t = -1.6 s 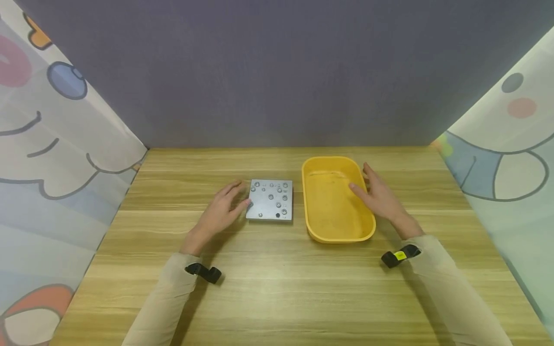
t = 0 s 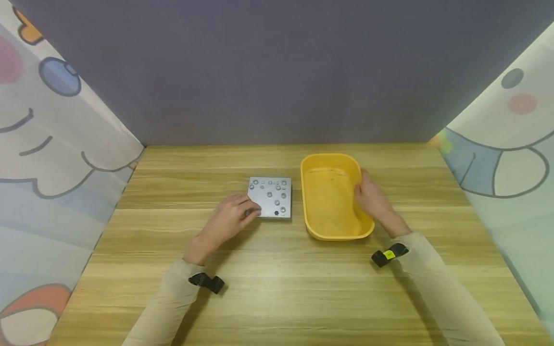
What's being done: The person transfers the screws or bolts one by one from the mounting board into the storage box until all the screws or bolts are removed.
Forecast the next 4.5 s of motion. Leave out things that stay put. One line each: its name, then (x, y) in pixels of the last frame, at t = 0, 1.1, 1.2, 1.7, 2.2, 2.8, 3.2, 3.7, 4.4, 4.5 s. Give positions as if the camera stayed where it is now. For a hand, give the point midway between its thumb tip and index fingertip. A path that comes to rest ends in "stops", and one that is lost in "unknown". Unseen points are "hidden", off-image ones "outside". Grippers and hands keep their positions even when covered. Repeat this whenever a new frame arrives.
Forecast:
small silver bolt: (259, 212) (259, 213) (259, 213) (260, 213) (262, 210) (273, 203) (284, 200) (295, 198) (309, 199) (312, 200)
left hand: (257, 214) (257, 216) (257, 216) (258, 214) (259, 212) (272, 206) (283, 201) (294, 198) (310, 199) (312, 199)

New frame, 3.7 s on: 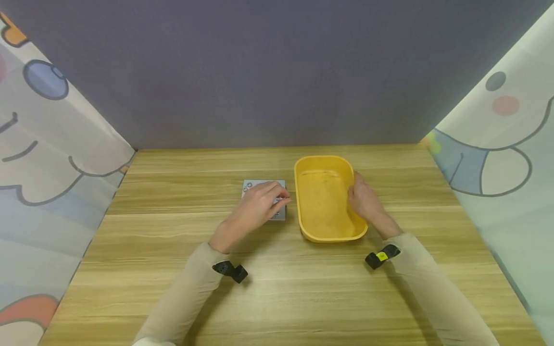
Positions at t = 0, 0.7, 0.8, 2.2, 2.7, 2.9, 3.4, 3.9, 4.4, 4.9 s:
small silver bolt: (289, 200) (304, 201) (306, 201) (321, 206) hidden hidden hidden hidden hidden hidden
left hand: (289, 200) (304, 200) (306, 201) (322, 207) (324, 212) (325, 211) (323, 213) (327, 220) (326, 223) (323, 225)

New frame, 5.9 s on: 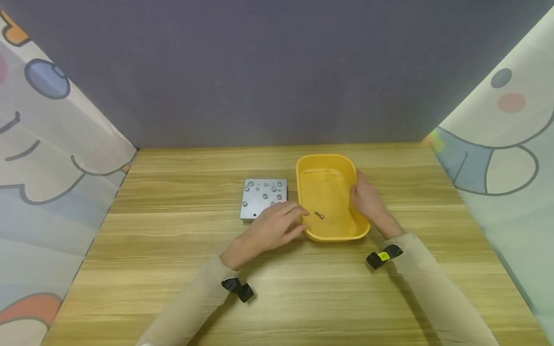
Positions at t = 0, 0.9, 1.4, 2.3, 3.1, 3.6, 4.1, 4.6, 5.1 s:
left hand: (308, 223) (289, 220) (277, 217) (272, 217) (272, 216) stops

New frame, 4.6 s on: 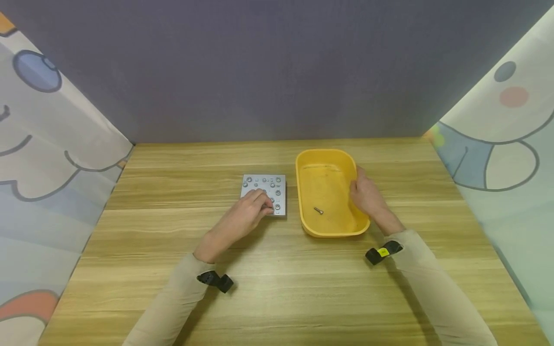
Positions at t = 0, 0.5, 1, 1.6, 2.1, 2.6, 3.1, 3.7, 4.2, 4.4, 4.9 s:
black bolt: (272, 209) (273, 207) (275, 205) (280, 197) (291, 191) (300, 187) (310, 186) (316, 186) hidden hidden hidden
left hand: (271, 211) (273, 210) (274, 207) (281, 198) (292, 192) (302, 189) (312, 186) (320, 187) (320, 195) stops

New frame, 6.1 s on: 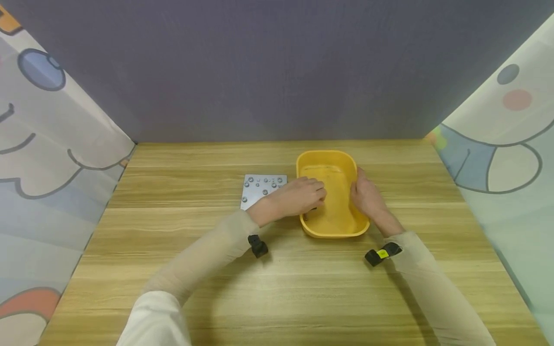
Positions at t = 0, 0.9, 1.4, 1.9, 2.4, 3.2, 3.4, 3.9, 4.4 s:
left hand: (325, 205) (312, 210) (301, 209) (289, 207) (281, 208) stops

